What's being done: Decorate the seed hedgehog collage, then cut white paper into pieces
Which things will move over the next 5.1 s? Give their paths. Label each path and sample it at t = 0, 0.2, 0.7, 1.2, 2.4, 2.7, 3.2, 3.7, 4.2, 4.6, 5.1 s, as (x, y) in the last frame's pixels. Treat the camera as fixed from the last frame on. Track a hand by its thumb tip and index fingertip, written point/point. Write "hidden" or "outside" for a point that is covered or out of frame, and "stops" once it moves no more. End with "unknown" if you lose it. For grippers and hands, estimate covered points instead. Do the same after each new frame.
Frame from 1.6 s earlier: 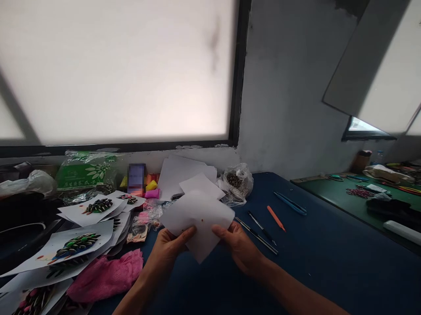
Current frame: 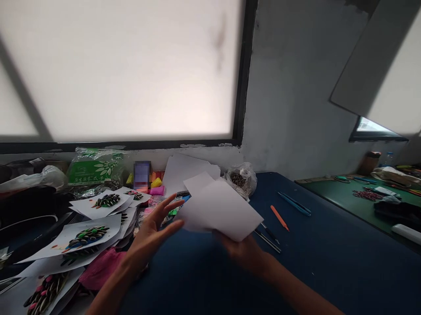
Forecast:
folded white paper sheet: (219, 212) (204, 237) (201, 239) (198, 237) (196, 232) (197, 238) (195, 237) (199, 233) (198, 246) (196, 256) (198, 261)
left hand: (182, 218)/(176, 195) (190, 234)/(187, 233) (189, 260)/(192, 259) (191, 239)/(182, 250) (185, 223)/(179, 235) (179, 229)/(177, 233) (206, 258)/(208, 236) (198, 244)/(202, 235) (194, 229)/(200, 238) (194, 221)/(198, 227) (190, 218)/(195, 228)
right hand: (213, 231)/(206, 216) (213, 242)/(206, 236) (224, 251)/(222, 259) (218, 237)/(227, 249) (216, 228)/(220, 237) (217, 236)/(228, 246) (215, 236)/(218, 238) (214, 235)/(211, 243) (210, 219)/(212, 228) (206, 229)/(207, 232) (209, 224)/(216, 238)

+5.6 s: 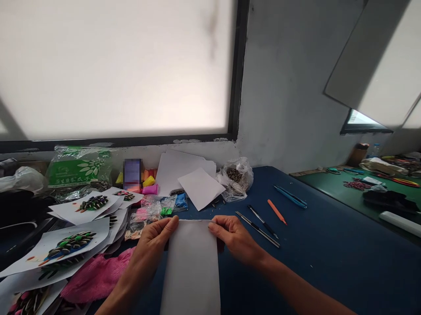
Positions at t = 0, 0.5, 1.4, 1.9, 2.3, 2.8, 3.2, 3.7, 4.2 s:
folded white paper sheet: (192, 269) (199, 272) (212, 257) (208, 237) (196, 249) (202, 281) (186, 281) (188, 272) (191, 271)
left hand: (185, 219)/(182, 233) (196, 232)/(188, 250) (195, 244)/(189, 255) (191, 231)/(195, 232) (185, 233)/(185, 234) (196, 253)/(187, 256) (191, 242)/(180, 250) (183, 231)/(177, 240) (184, 230)/(178, 239)
right hand: (206, 221)/(212, 238) (210, 217)/(207, 220) (217, 212)/(226, 222) (224, 203)/(228, 216) (215, 226)/(222, 234) (203, 236)/(209, 242) (211, 230)/(215, 235) (222, 225)/(219, 225) (213, 221)/(215, 232)

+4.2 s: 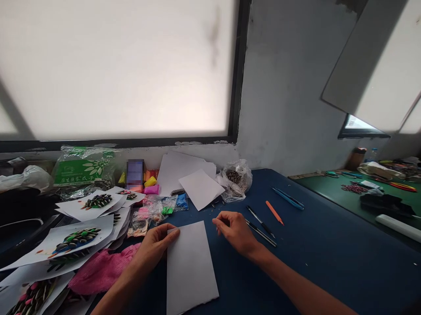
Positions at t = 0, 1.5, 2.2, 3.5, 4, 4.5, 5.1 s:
folded white paper sheet: (191, 267) (178, 215) (186, 203) (164, 211) (188, 226) (187, 237) (186, 247)
left hand: (185, 228)/(179, 236) (199, 231)/(199, 242) (166, 211)/(162, 219) (162, 216)/(164, 213) (179, 230)/(189, 222) unknown
right hand: (213, 220)/(214, 230) (198, 231)/(199, 236) (201, 228)/(205, 238) (205, 228)/(203, 233) (204, 249)/(202, 227) (224, 223)/(214, 216) (226, 226)/(222, 224)

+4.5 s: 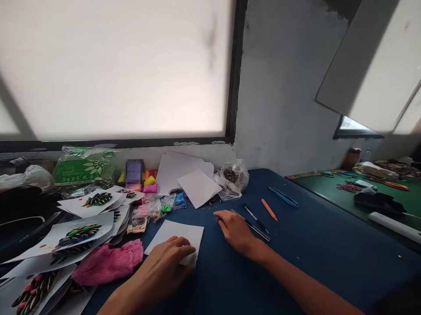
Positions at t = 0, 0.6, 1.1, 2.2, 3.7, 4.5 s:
folded white paper sheet: (185, 232) (184, 242) (182, 239) (182, 236) (177, 237) (177, 235)
slim metal craft knife: (253, 227) (253, 227) (253, 227) (227, 230) (219, 226) (216, 225)
right hand: (221, 219)/(211, 213) (223, 223)/(218, 220) (203, 247)/(200, 248) (229, 228)/(228, 229) (219, 226)/(218, 227) (219, 226)/(218, 227)

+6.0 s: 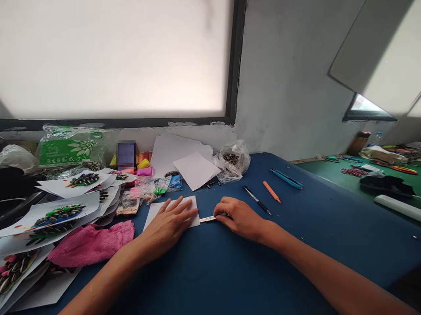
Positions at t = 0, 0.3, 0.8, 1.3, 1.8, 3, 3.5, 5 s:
left hand: (190, 218)/(199, 209) (192, 216)/(198, 207) (193, 223)/(204, 214) (192, 220)/(203, 213) (193, 223)/(203, 214) (191, 220)/(203, 213) (191, 220)/(203, 214) (196, 223)/(206, 214)

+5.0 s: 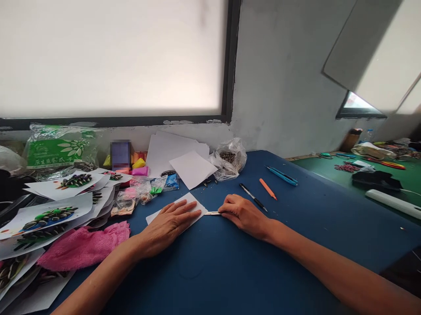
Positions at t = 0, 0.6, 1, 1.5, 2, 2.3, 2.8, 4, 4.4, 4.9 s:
slim metal craft knife: (217, 214) (215, 214) (213, 214) (214, 216) (210, 217) (210, 217) (207, 219) (202, 224) (201, 226) (197, 228)
right hand: (221, 213)/(216, 216) (219, 214)/(213, 215) (219, 214)/(212, 215) (217, 216)/(211, 218) (215, 217)/(209, 219) (214, 217)/(208, 219) (213, 219)/(206, 221) (205, 224)/(200, 229) (204, 225)/(199, 230) (202, 228)/(197, 233)

